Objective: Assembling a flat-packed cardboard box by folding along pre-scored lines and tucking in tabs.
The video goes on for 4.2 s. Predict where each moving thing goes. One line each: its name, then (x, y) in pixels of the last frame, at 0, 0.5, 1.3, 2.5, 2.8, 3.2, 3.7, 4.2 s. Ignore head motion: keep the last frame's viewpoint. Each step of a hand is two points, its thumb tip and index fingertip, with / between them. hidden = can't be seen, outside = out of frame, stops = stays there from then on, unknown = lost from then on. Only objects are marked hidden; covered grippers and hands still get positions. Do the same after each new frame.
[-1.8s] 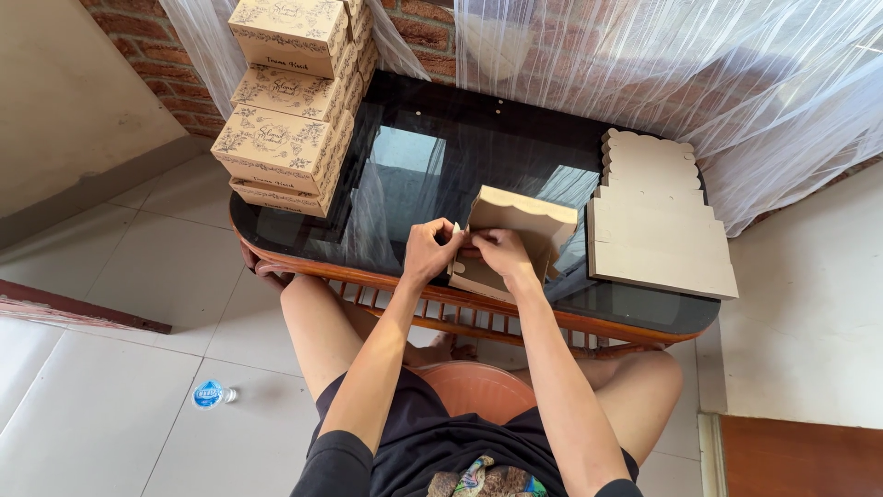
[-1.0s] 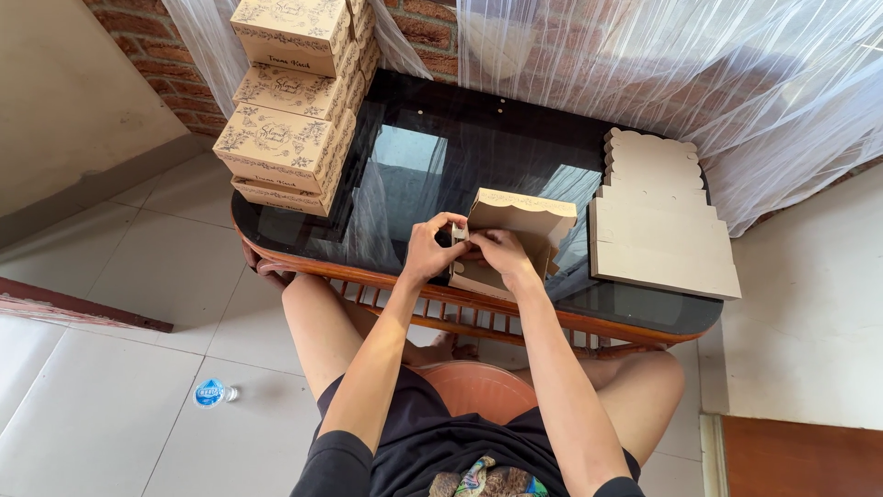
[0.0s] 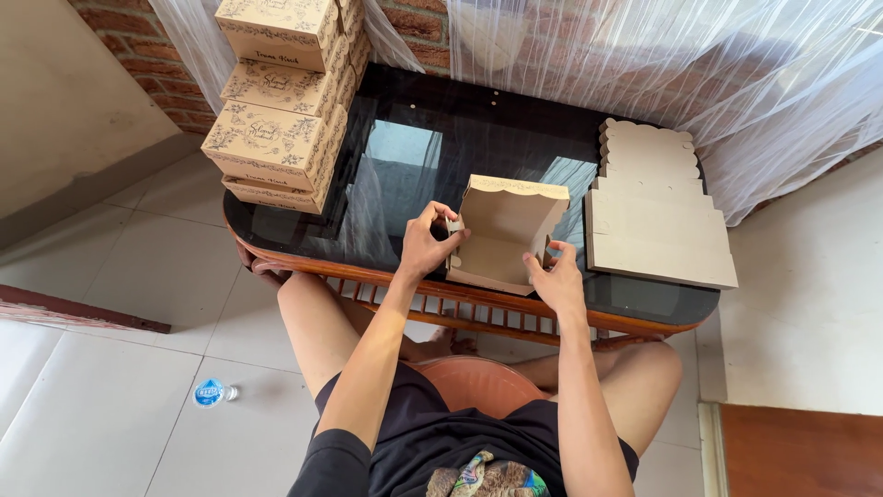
left hand: (468, 236)/(451, 223) (472, 239)/(459, 227) (468, 236)/(459, 227) (467, 237)/(469, 226) (466, 227)/(471, 222) (456, 219)/(465, 212) (473, 230)/(466, 219) (474, 228)/(463, 214)
right hand: (523, 257)/(551, 248) (533, 260)/(543, 239) (545, 250)/(555, 232) (531, 249)/(542, 221) (547, 213)/(521, 227) (544, 229)/(534, 218) (536, 206)/(550, 208) (546, 211)/(544, 211)

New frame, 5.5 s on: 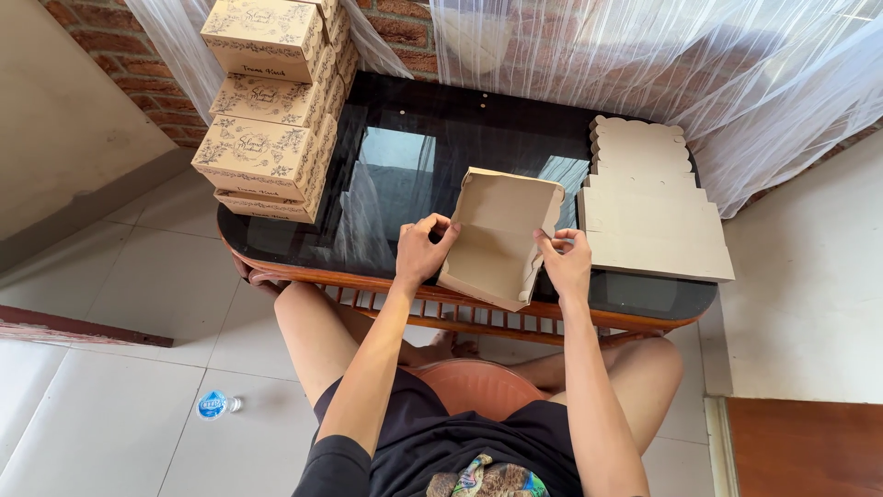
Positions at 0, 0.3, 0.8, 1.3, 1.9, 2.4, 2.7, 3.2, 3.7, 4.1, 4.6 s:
left hand: (463, 227)/(452, 235) (455, 223)/(449, 231) (454, 224)/(449, 229) (462, 224)/(434, 211) (532, 246)/(523, 256) (529, 241)/(519, 249) stops
right hand: (535, 235)/(553, 239) (535, 231)/(547, 237) (539, 235)/(541, 243) (533, 239)/(524, 223) (533, 246)/(526, 227) (538, 243)/(542, 238) (533, 244)/(529, 248) stops

